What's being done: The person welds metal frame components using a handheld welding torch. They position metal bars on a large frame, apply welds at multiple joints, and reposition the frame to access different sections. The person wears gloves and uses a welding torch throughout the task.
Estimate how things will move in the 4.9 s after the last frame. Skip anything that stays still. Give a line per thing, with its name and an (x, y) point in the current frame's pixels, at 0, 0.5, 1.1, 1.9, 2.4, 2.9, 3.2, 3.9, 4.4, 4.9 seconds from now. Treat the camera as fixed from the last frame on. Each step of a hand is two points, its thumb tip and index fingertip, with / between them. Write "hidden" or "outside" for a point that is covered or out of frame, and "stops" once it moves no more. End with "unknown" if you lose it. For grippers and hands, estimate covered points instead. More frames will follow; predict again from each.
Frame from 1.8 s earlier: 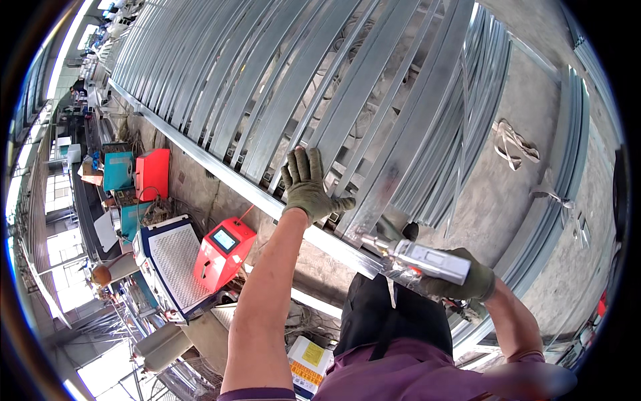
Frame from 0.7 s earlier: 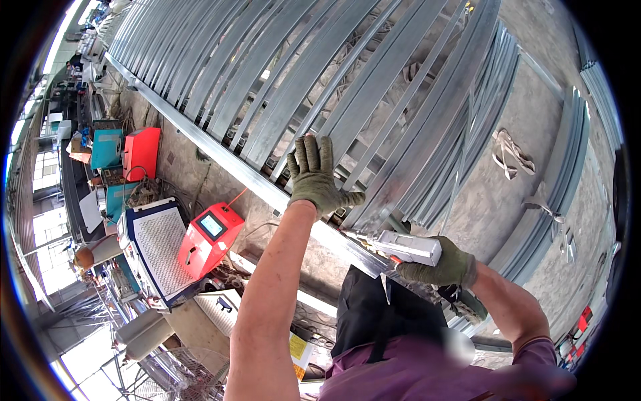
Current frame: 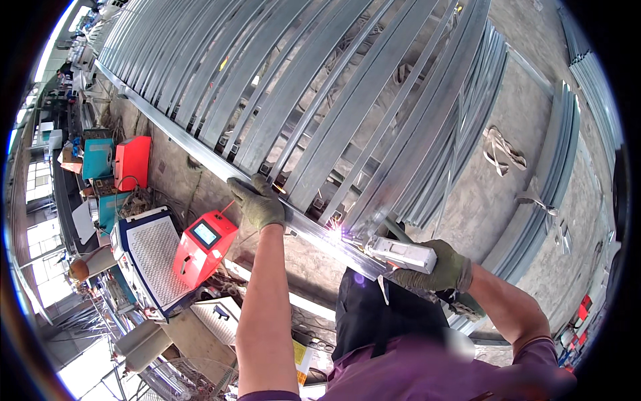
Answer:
silver handheld welding torch: (398, 254) (403, 260) (402, 253) (408, 263) (404, 233) (405, 232) (404, 231) (403, 238) stops
sleeved torch cable bundle with orange tube: (463, 304) (463, 304) (463, 304) (401, 315) (420, 340) (434, 325) (442, 317) (443, 319) stops
left hand: (256, 176)/(229, 179) (257, 205)/(236, 201) (363, 304)/(352, 286) (403, 324)/(407, 317) (434, 339)/(436, 329) (439, 329)/(439, 324) (443, 324)/(442, 319) stops
right hand: (403, 276)/(391, 259) (407, 286)/(406, 263) (402, 281)/(396, 260) (400, 288)/(397, 272) (399, 262)/(389, 234) (401, 262)/(390, 236) (402, 262)/(392, 234) (401, 268)/(396, 244) (401, 268)/(399, 248) (403, 270)/(401, 247)

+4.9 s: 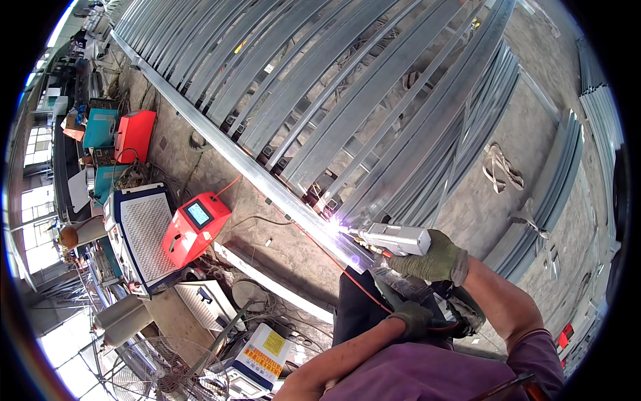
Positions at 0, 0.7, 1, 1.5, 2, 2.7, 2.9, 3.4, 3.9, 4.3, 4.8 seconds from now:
silver handheld welding torch: (395, 238) (397, 240) (398, 242) (399, 243) (401, 245) (404, 248) (404, 249) (406, 251) (408, 254) (410, 255) (410, 259)
sleeved torch cable bundle with orange tube: (426, 324) (427, 325) (427, 327) (427, 328) (427, 330) (427, 332) stops
right hand: (391, 265)/(390, 244) (393, 268)/(392, 246) (394, 271)/(393, 248) (395, 273)/(394, 251) (397, 275)/(397, 252) (399, 278)/(398, 253) (399, 279)/(399, 254) (400, 280)/(400, 255) (402, 282)/(399, 259) (402, 284)/(402, 260) (404, 286)/(405, 266)

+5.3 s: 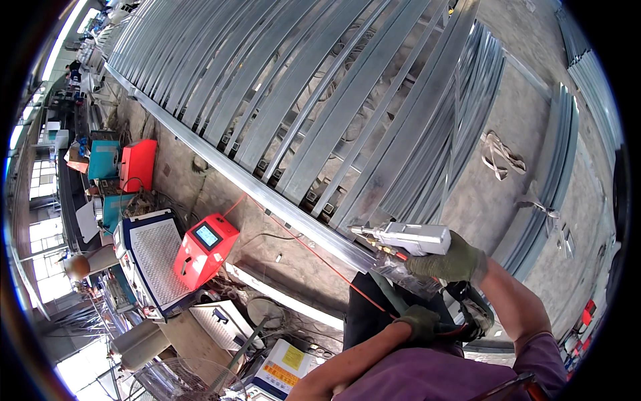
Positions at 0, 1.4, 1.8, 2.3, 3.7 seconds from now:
silver handheld welding torch: (413, 238) (388, 236) (388, 237) (414, 218) (422, 250)
sleeved torch cable bundle with orange tube: (433, 328) (422, 327) (422, 328) (419, 330) outside
left hand: (431, 333)/(431, 326) (419, 334)/(417, 329) (420, 336)/(418, 329) (415, 338)/(413, 331) outside
right hand: (408, 268)/(401, 241) (383, 266)/(381, 244) (384, 268)/(381, 246) (410, 244)/(405, 223) (437, 242)/(425, 251)

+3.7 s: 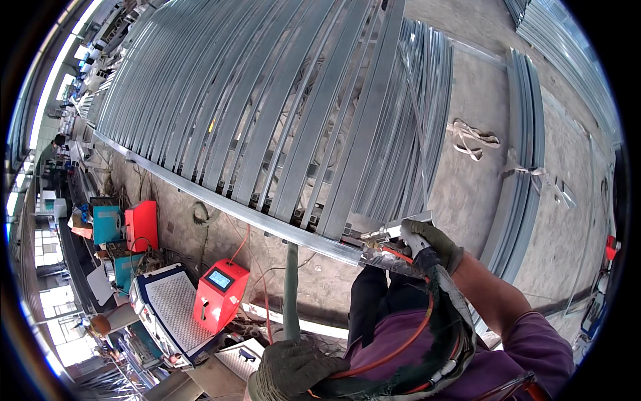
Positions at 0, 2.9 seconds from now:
sleeved torch cable bundle with orange tube: (386, 379) (402, 366)
right hand: (409, 222)/(403, 233) (393, 229)/(390, 240)

